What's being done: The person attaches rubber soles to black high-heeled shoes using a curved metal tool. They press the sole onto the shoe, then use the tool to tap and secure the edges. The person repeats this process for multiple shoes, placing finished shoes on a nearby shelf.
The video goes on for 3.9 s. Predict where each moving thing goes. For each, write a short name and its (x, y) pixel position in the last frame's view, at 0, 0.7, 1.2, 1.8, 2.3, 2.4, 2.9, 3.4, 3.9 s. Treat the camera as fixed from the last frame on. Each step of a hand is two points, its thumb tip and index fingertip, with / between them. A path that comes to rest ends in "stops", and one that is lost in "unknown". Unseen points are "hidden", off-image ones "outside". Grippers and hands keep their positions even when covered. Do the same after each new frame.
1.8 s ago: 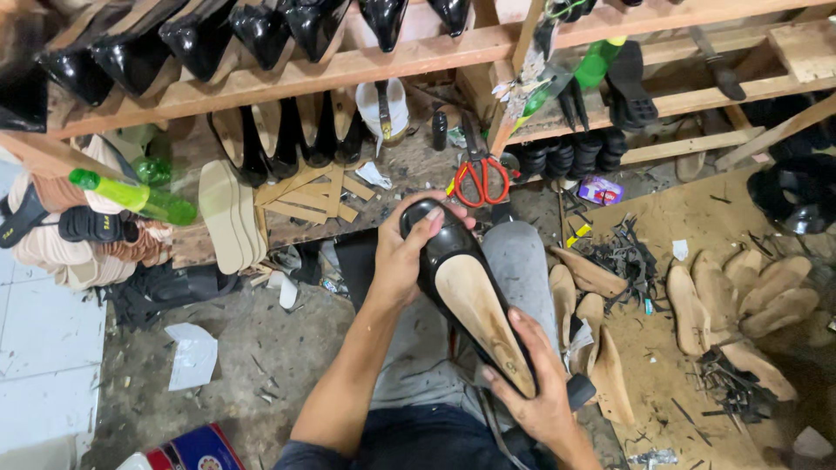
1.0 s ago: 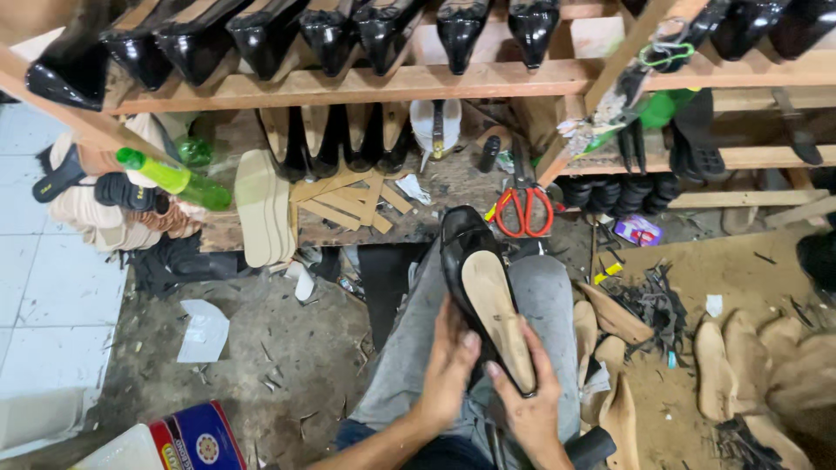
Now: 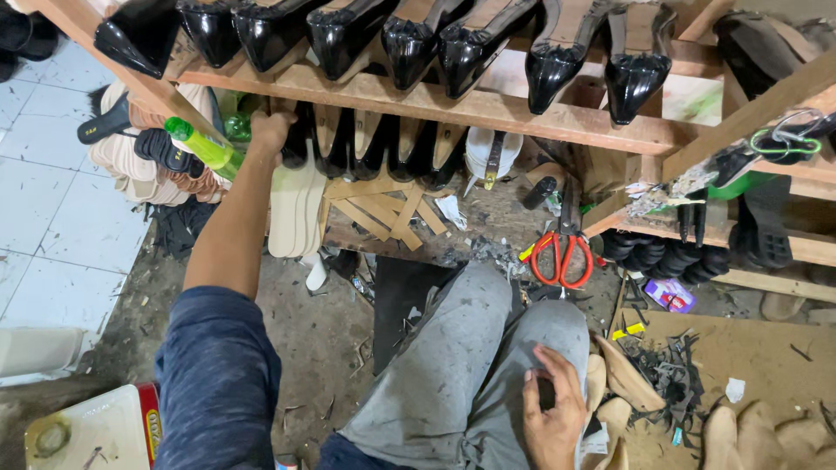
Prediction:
black glossy shoe without a sole: (637, 63) (637, 63) (637, 63) (637, 63) (637, 63) (637, 63) (637, 63) (637, 63) (650, 36)
left hand: (295, 109)/(286, 95) (401, 273)/(406, 240) (470, 377)/(475, 325) (453, 353)/(450, 304) (166, 86)/(99, 37) (160, 68)/(88, 27) (212, 97)/(170, 62) (547, 145)/(558, 84) (642, 61)/(641, 0)
right hand: (531, 373)/(539, 350) (536, 372)/(539, 353) (667, 338)/(682, 304) (555, 288)/(562, 245) (504, 357)/(502, 340) (506, 353)/(503, 337) (509, 354)/(506, 340) (504, 354)/(499, 342) (522, 366)/(520, 356)

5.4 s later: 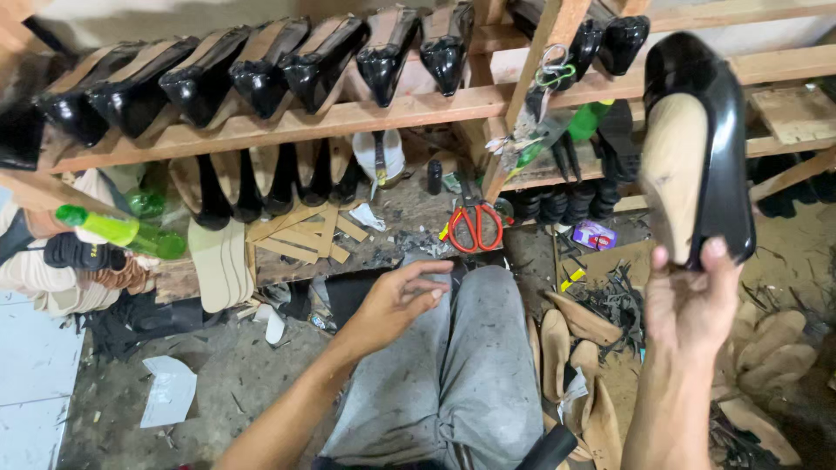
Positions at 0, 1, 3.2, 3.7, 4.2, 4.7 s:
black glossy shoe on a last: (696, 150) (419, 304) (412, 327) (393, 317) (391, 314) (399, 320)
black rubber sole: hidden hidden hidden (747, 42) (693, 76) (693, 76)
left hand: (437, 294)/(449, 267) (392, 277)/(412, 242) (430, 326)/(426, 291) (397, 306)/(393, 275) (395, 310)/(388, 277) (410, 321)/(406, 288)
right hand: (712, 243)/(723, 208) (446, 293)/(453, 249) outside (737, 56)/(756, 13) outside outside

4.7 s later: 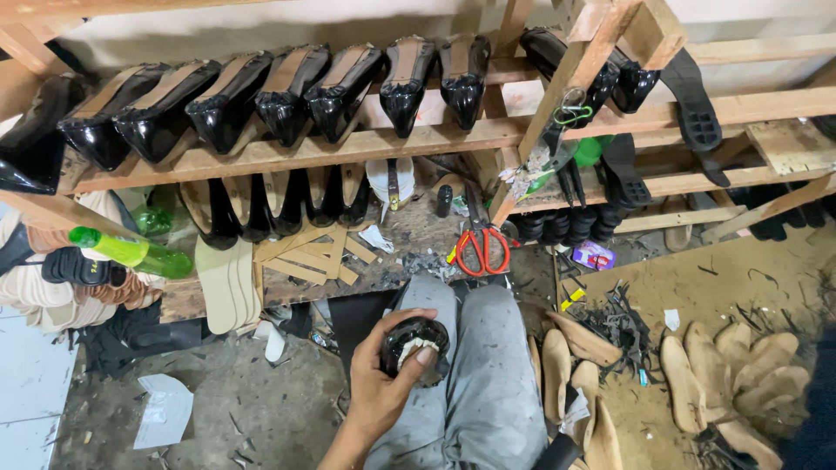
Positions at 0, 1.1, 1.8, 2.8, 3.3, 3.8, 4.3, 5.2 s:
black glossy shoe on a last: (415, 350) (404, 328) (415, 332) (416, 336) (417, 338) (414, 346) (412, 355) (358, 350)
black rubber sole: hidden (559, 288) (546, 301) (423, 350) (423, 352) (421, 360) (418, 367) (360, 357)
left hand: (425, 350)/(420, 316) (415, 307)/(402, 278) (426, 313)/(411, 275) (424, 331)/(409, 281) (421, 328)/(411, 285) (415, 330)/(407, 289) (411, 336)/(404, 299) (324, 308)/(330, 285)
right hand: outside/(728, 2) (568, 299)/(516, 252) (558, 276)/(496, 250) (434, 350)/(426, 337) (434, 349)/(428, 333) (429, 353)/(422, 341) (423, 360)/(417, 346) (380, 365)/(383, 385)

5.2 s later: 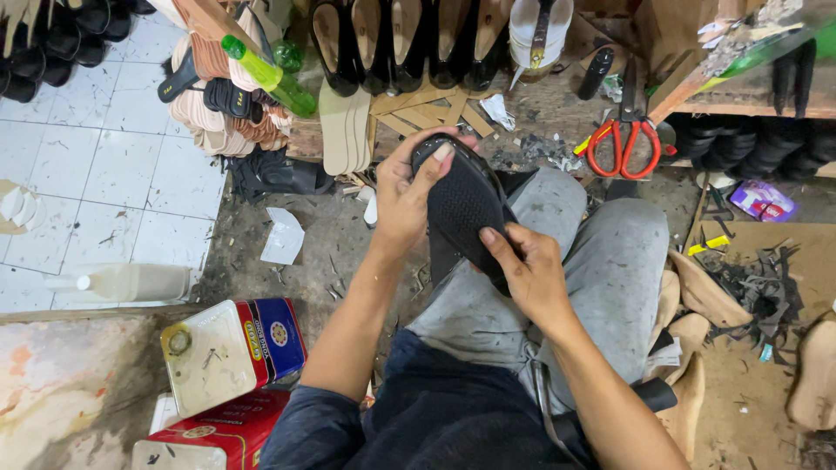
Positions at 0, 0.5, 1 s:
black glossy shoe on a last: (468, 209) (489, 180) (487, 184)
black rubber sole: (468, 217) (490, 180) (490, 185)
left hand: (445, 152)/(455, 131) (387, 102)/(469, 94) (488, 148)/(478, 101)
right hand: (485, 232)/(482, 254) (508, 185)/(500, 208) (507, 191)/(499, 217)

